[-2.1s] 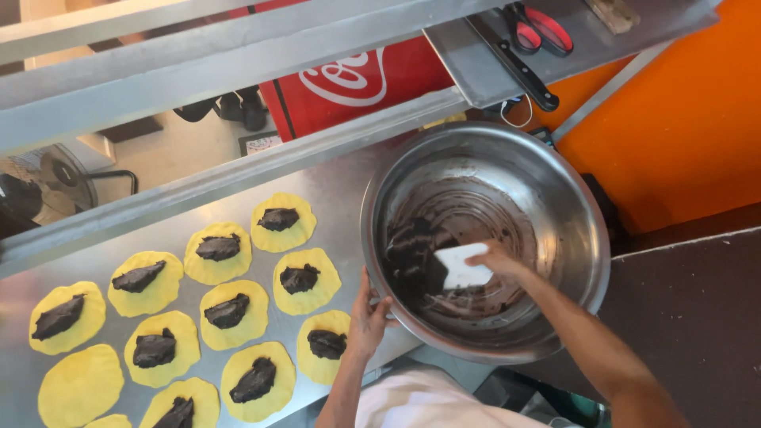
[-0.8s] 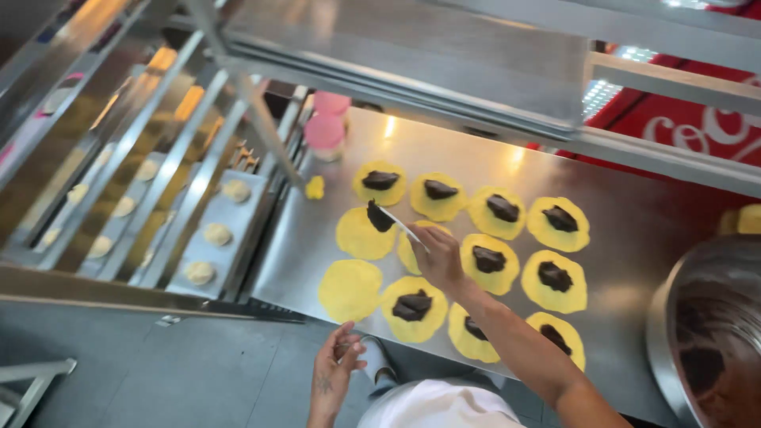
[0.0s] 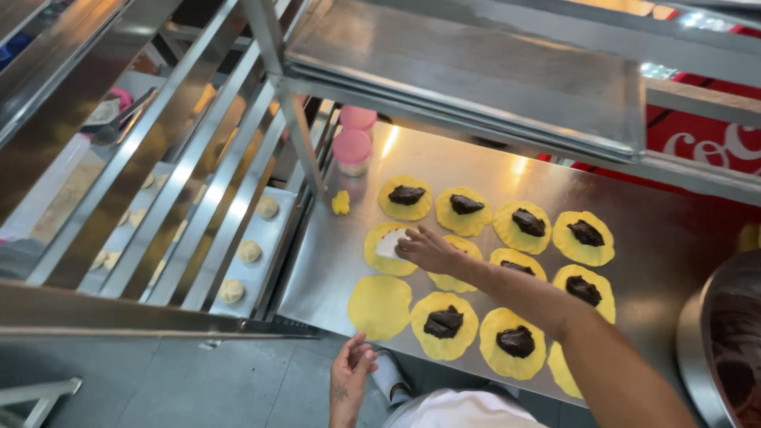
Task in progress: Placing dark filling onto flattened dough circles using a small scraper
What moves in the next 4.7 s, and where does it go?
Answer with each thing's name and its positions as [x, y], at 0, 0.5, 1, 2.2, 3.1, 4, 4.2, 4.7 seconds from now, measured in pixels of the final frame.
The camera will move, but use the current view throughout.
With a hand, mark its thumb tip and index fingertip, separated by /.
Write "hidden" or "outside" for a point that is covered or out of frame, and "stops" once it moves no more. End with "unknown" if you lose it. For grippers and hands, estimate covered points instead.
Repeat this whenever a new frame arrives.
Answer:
white plastic scraper: [394, 244] [721, 335] outside [743, 386] [712, 373] [694, 350] [691, 361] [693, 330]
lump of dark filling: hidden hidden hidden hidden [674, 358] [663, 337] [655, 339] [664, 312]
left hand: [370, 351]/[363, 336] [530, 334]/[530, 319] [708, 367]/[676, 322] [710, 362]/[680, 319] [718, 367]/[690, 323] [716, 362]/[682, 321] [707, 363]/[678, 322] [700, 364]/[664, 325]
right hand: [408, 254]/[398, 250] [731, 352]/[741, 347] outside [757, 385]/[750, 382] [724, 375]/[720, 375] [705, 349]/[703, 344] [697, 362]/[688, 355] [706, 332]/[700, 330]

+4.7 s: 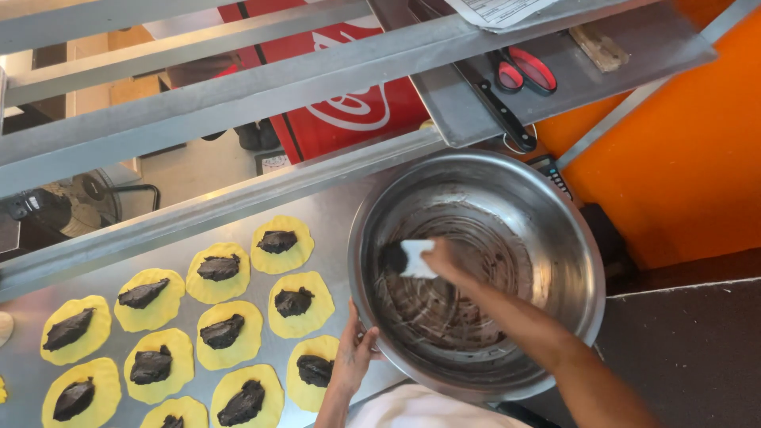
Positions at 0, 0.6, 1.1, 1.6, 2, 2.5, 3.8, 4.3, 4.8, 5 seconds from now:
white plastic scraper: [417, 258] [413, 275] outside outside outside outside [519, 286] [414, 234] [469, 269] [449, 318]
lump of dark filling: [392, 257] [382, 263] outside outside outside outside hidden hidden hidden hidden
left hand: [374, 326]/[349, 300] [372, 333]/[337, 307] outside outside outside outside [348, 349]/[340, 319] [368, 297]/[352, 283] [378, 283]/[359, 267] [371, 284]/[352, 271]
right hand: [424, 255]/[423, 253] [415, 276]/[409, 265] outside outside outside outside [524, 287]/[534, 285] [425, 226]/[424, 224] [476, 267]/[481, 259] [453, 311]/[449, 297]

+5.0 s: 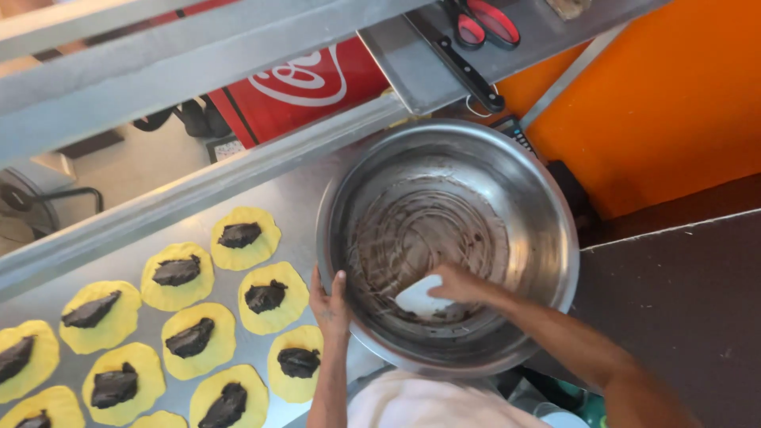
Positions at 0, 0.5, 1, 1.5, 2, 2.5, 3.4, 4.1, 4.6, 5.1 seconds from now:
white plastic scraper: [423, 296] [466, 263] [446, 294] [471, 305] [406, 273] [382, 285] [493, 286] [425, 296] [386, 265] [374, 231]
right hand: [426, 289]/[421, 275] [471, 259]/[476, 245] [451, 289]/[455, 283] [474, 300]/[475, 287] [407, 269]/[422, 263] [381, 284]/[391, 279] [490, 281]/[480, 264] [416, 289]/[420, 269] [388, 258]/[394, 255] [382, 230]/[382, 225]

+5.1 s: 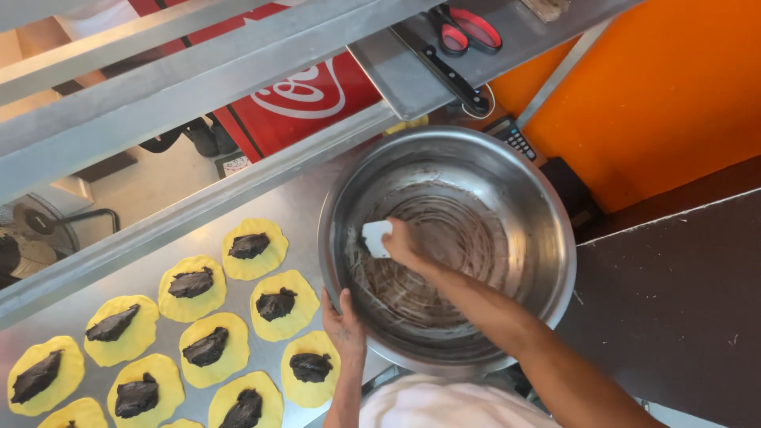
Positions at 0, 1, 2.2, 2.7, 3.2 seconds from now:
white plastic scraper: [378, 238] [381, 242] [415, 218] [408, 203] [383, 268]
right hand: [386, 236]/[386, 231] [394, 239]/[389, 238] [420, 217]/[423, 214] [416, 202]/[417, 197] [387, 263]/[390, 258]

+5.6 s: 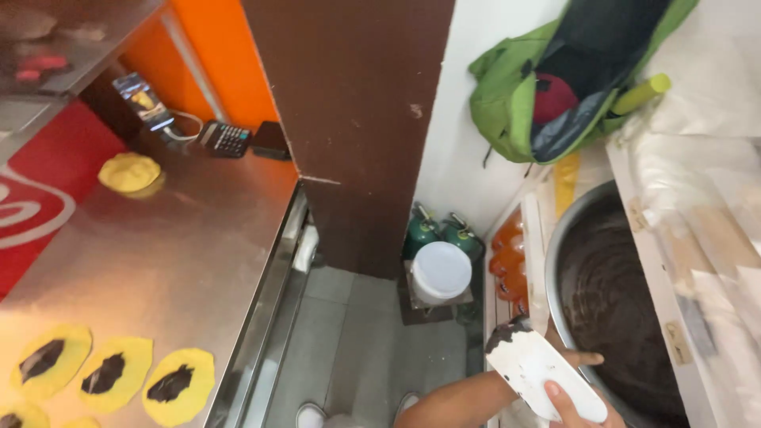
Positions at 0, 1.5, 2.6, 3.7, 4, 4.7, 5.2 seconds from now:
left hand: [597, 351]/[552, 307] outside outside outside outside outside outside

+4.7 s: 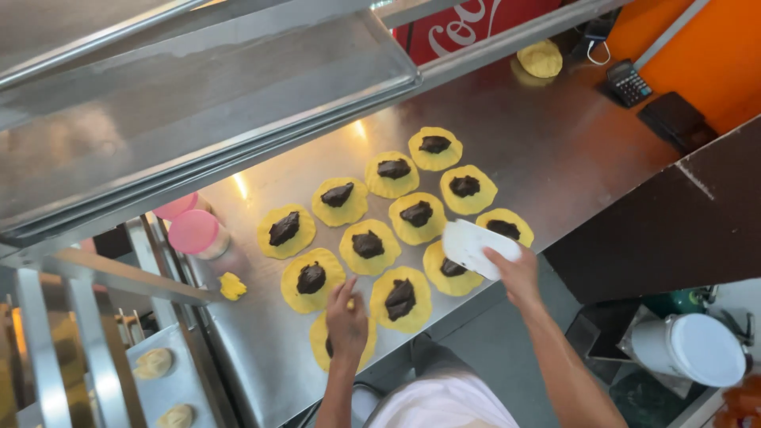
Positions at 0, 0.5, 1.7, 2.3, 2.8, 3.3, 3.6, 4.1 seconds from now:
white plastic scraper: [479, 248] [419, 204] [356, 356] [399, 305] [509, 223] [501, 266] [469, 273] [461, 279]
left hand: [360, 293]/[357, 277] [409, 231]/[400, 215] [301, 402]/[289, 383] unknown
right hand: [480, 253]/[492, 241] [420, 198]/[420, 196] [369, 367]/[356, 364] [422, 308]/[410, 304] [526, 232]/[516, 221] [506, 266]/[514, 261] [474, 274]/[478, 268] [466, 279]/[469, 268]

